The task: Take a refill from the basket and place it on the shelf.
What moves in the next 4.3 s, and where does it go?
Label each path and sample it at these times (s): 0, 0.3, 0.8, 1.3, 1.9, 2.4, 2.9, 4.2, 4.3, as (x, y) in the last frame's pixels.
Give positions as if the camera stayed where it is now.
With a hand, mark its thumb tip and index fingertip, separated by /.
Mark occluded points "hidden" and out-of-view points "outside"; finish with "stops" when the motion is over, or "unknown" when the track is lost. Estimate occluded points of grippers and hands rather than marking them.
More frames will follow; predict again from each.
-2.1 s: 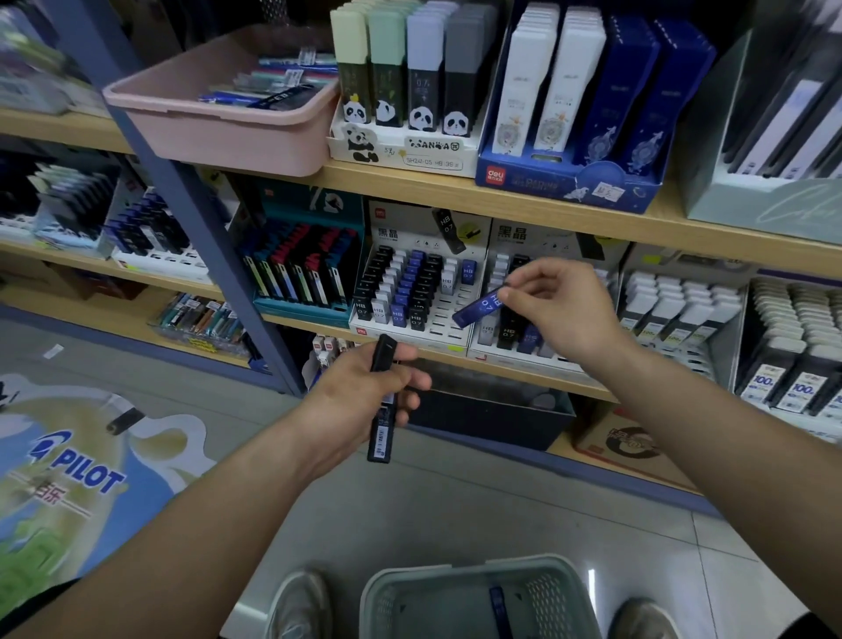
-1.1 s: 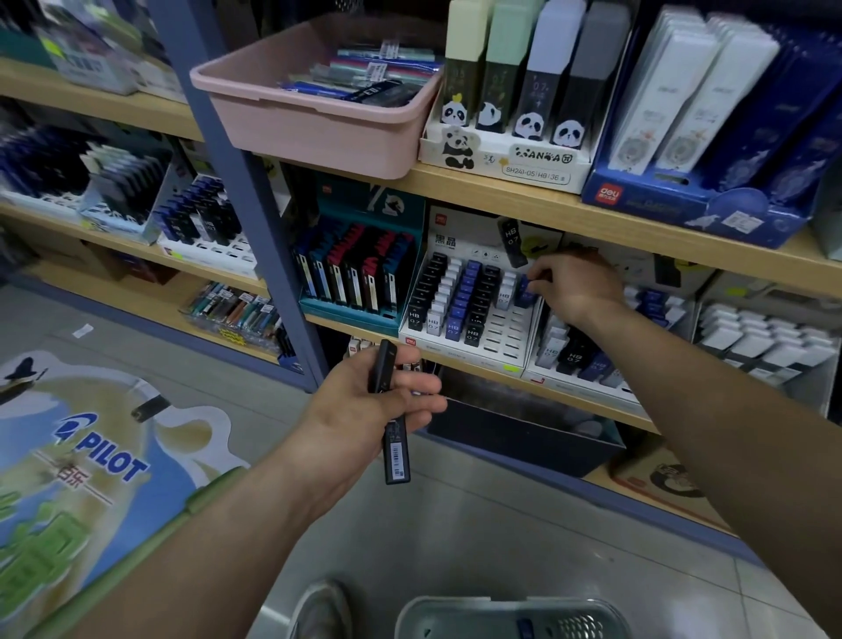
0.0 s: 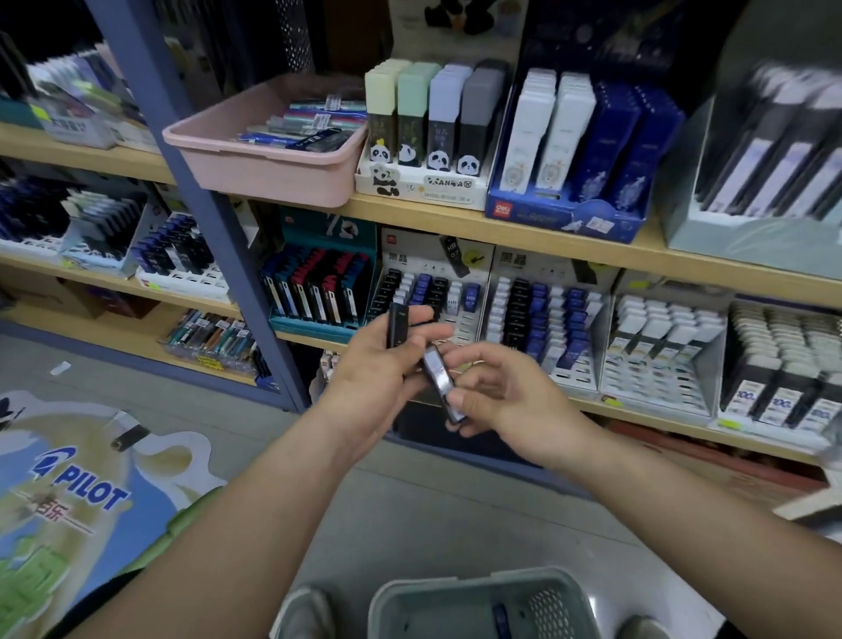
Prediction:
black lead refill case: (442, 382) (474, 364) (493, 362) (496, 360) (477, 303) (466, 339) stops
black lead refill case: (397, 327) (415, 339) (440, 344) (411, 360) (379, 377) (378, 372) (384, 366) (454, 315) (463, 304)
left hand: (419, 335)/(436, 315) (438, 337)/(447, 350) (476, 348)/(472, 351) (436, 334)/(452, 348) (395, 379)/(394, 365) (384, 378)/(388, 357) (395, 381)/(388, 360) (411, 370)/(403, 344) (405, 381)/(396, 349)
right hand: (449, 394)/(445, 369) (491, 373)/(478, 356) (505, 362)/(484, 365) (495, 360)/(491, 320) (475, 292)/(478, 286) (460, 335)/(464, 327) (455, 333)/(457, 319) (467, 299)/(462, 288) (476, 291)/(470, 283)

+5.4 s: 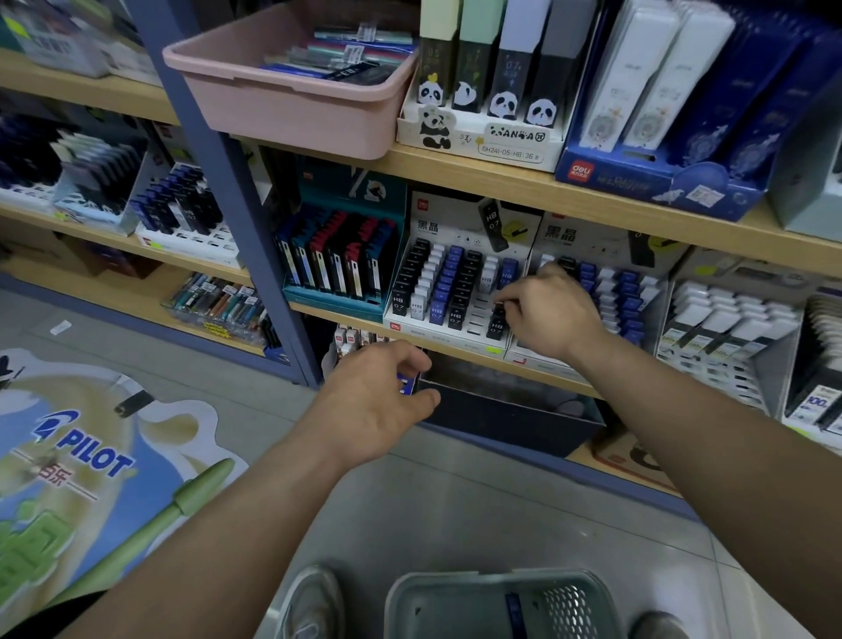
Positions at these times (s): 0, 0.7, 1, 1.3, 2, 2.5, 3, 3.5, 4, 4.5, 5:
pale green plastic basket: (501, 610) (501, 610) (501, 610) (501, 610) (501, 622) (506, 631) outside stops
blue lead refill case: (514, 614) (514, 614) (514, 614) (504, 622) (437, 612) (442, 629) outside outside (444, 632) (487, 623) (495, 617)
blue lead refill case: hidden hidden hidden hidden hidden hidden hidden hidden (456, 619) (503, 606) (512, 602)
black lead refill case: hidden outside outside outside (435, 629) hidden hidden hidden hidden hidden hidden
clear refill case with white cap: hidden hidden hidden hidden hidden hidden hidden hidden (429, 615) (472, 592) (465, 588)
left hand: (437, 391)/(430, 364) outside/(450, 614) outside outside/(388, 631) (400, 568)/(396, 551) (403, 567)/(398, 551) (403, 569)/(400, 551) (403, 568)/(400, 552) (403, 570)/(400, 555) (439, 616)/(432, 602) (460, 576)/(459, 578)
right hand: (510, 299)/(492, 293) (565, 608)/(557, 595) outside outside/(509, 632) outside/(438, 600) outside/(446, 634) outside outside outside/(444, 631) outside/(483, 623) outside/(479, 606)

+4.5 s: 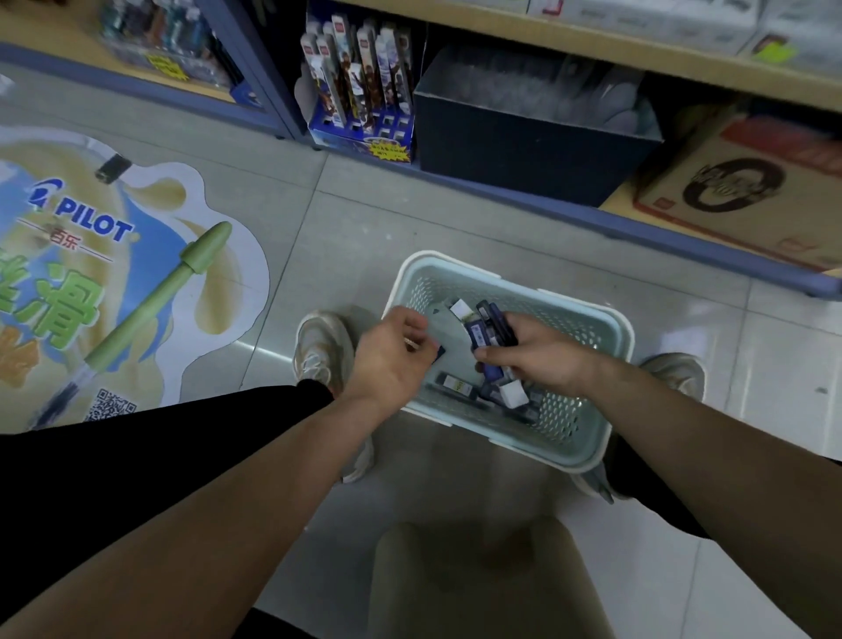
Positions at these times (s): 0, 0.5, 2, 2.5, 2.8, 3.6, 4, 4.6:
blue lead refill case: (484, 348) (493, 343) (491, 333) (490, 327) (485, 323) (566, 289) (785, 57) outside
blue lead refill case: (497, 327) (507, 321) (504, 321) hidden hidden (482, 294) (512, 156) outside
clear refill case with white cap: (466, 316) (457, 310) (469, 324) (457, 325) (455, 321) (462, 256) (504, 41) outside
clear refill case with white cap: (508, 386) (509, 386) (492, 377) (493, 372) (476, 372) (444, 333) (436, 212) (323, 23)
left hand: (430, 334)/(424, 324) (453, 301)/(452, 303) (479, 318)/(485, 321) (480, 324)/(477, 327) (479, 322)/(473, 316) (493, 274)/(480, 264) (560, 88)/(535, 73) outside
right hand: (469, 357)/(477, 342) (485, 350)/(473, 328) (481, 332)/(482, 321) (487, 333)/(478, 336) (485, 333)/(477, 321) (570, 269)/(579, 251) outside outside

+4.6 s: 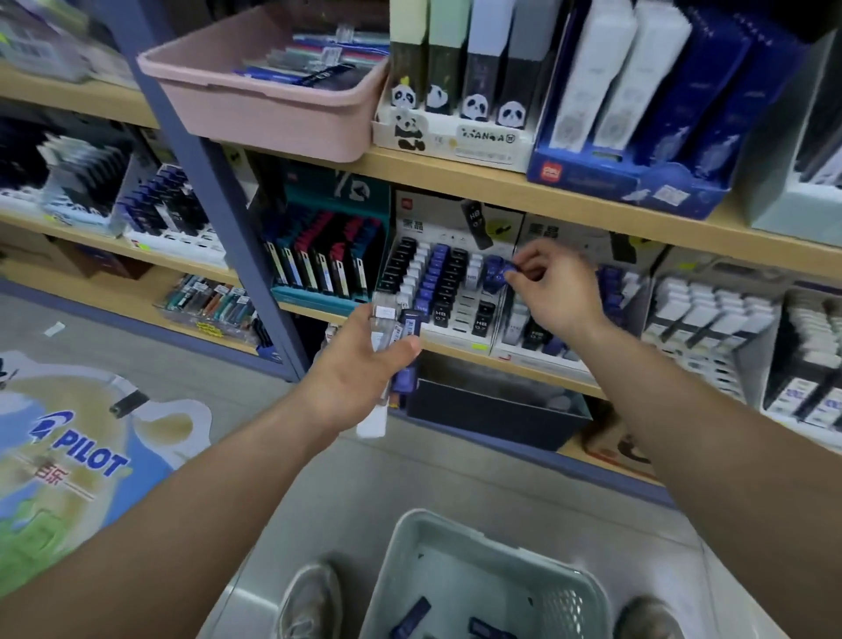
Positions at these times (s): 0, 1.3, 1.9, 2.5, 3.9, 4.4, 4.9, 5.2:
blue lead refill case: (408, 356) (401, 352) (467, 329) (452, 334) (494, 285) (490, 287) hidden hidden
black lead refill case: hidden hidden (396, 319) (402, 317) (386, 321) (385, 320) (405, 322) (416, 320)
clear refill case with white cap: (384, 327) (369, 310) (377, 316) (381, 313) (368, 314) stops
clear refill case with white cap: (376, 406) (364, 399) (361, 408) (367, 408) (350, 421) stops
left hand: (419, 329)/(400, 310) (403, 325)/(396, 305) (405, 335)/(399, 309) (411, 330)/(399, 307) (399, 335)/(391, 315) stops
right hand: (507, 270)/(514, 265) (416, 304)/(409, 299) (448, 299)/(429, 292) (448, 336)/(441, 309) (498, 277)/(493, 272) (495, 273)/(486, 267) (412, 316)/(402, 295) (438, 319)/(432, 305)

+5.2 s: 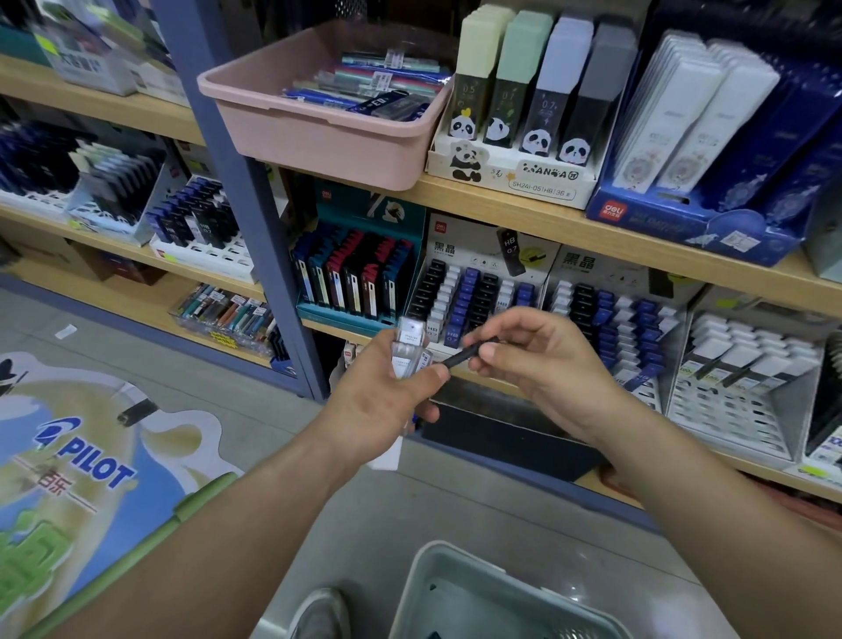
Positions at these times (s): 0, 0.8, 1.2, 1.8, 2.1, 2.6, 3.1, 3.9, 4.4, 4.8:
black lead refill case: (464, 354) (530, 313) (525, 320) (525, 323) (525, 323) stops
small white lead refill case: (421, 365) (426, 378) (431, 383) (432, 377) (433, 375) (444, 374) (504, 391) (492, 402) (511, 300) (503, 310)
clear refill case with white cap: (410, 340) (417, 354) (423, 355) (421, 352) (422, 351) (431, 350) (500, 371) (435, 338) (403, 367) (411, 369)
clear refill case with white cap: (389, 451) (384, 468) (387, 471) (388, 467) (390, 466) (396, 461) (440, 481) (407, 449) (377, 463) (372, 474)
clear refill case with white label: hidden hidden hidden hidden hidden hidden hidden (424, 360) (396, 385) (401, 388)
left hand: (444, 362)/(436, 343) (443, 377)/(431, 347) (450, 379)/(441, 357) (452, 377)/(441, 350) (455, 374)/(438, 344) (467, 379)/(456, 352) (547, 425)/(520, 377) (481, 374)/(460, 347) (439, 385)/(425, 377) (439, 391)/(428, 372)
right hand: (483, 352)/(478, 338) (547, 304)/(542, 292) (529, 311)/(524, 301) (533, 310)/(525, 303) (528, 313)/(521, 305) (507, 321)/(497, 316) (510, 393)/(517, 408) (489, 401)/(480, 354) (512, 292)/(515, 288) (507, 300)/(507, 296)

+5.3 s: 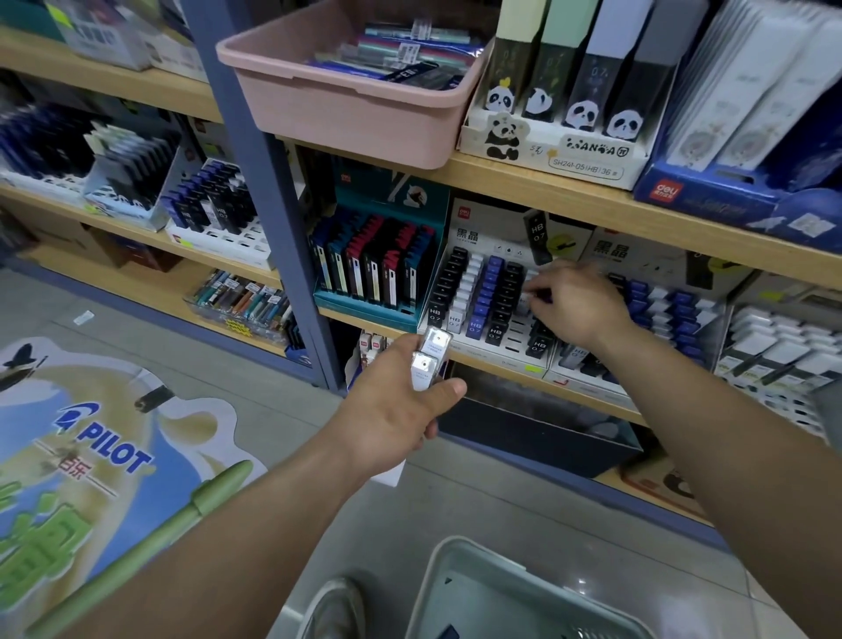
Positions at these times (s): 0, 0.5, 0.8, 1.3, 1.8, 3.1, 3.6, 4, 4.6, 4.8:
clear refill case with white cap: (434, 347) (507, 365) (620, 383) (767, 461) outside outside outside outside outside outside
clear refill case with white cap: (393, 468) (443, 470) (499, 471) (616, 486) (679, 484) (682, 453) (691, 436) (694, 429) (758, 410) (734, 405)
clear refill case with white label: (422, 370) (484, 380) (546, 374) (657, 389) (713, 408) (713, 414) (722, 415) (728, 413) (713, 390) (698, 360)
left hand: (458, 375)/(446, 347) (523, 395)/(523, 364) (586, 399)/(570, 363) (712, 422)/(682, 385) (762, 422)/(736, 416) (733, 428)/(714, 409) (733, 425)/(718, 410) (744, 423)/(716, 401) (755, 422)/(721, 389) (737, 398)/(701, 367)
right hand: (529, 295)/(525, 285) (502, 349)/(497, 342) (627, 349)/(617, 350) (739, 451)/(748, 431) outside outside outside outside (800, 400)/(788, 382) (778, 430)/(775, 427)

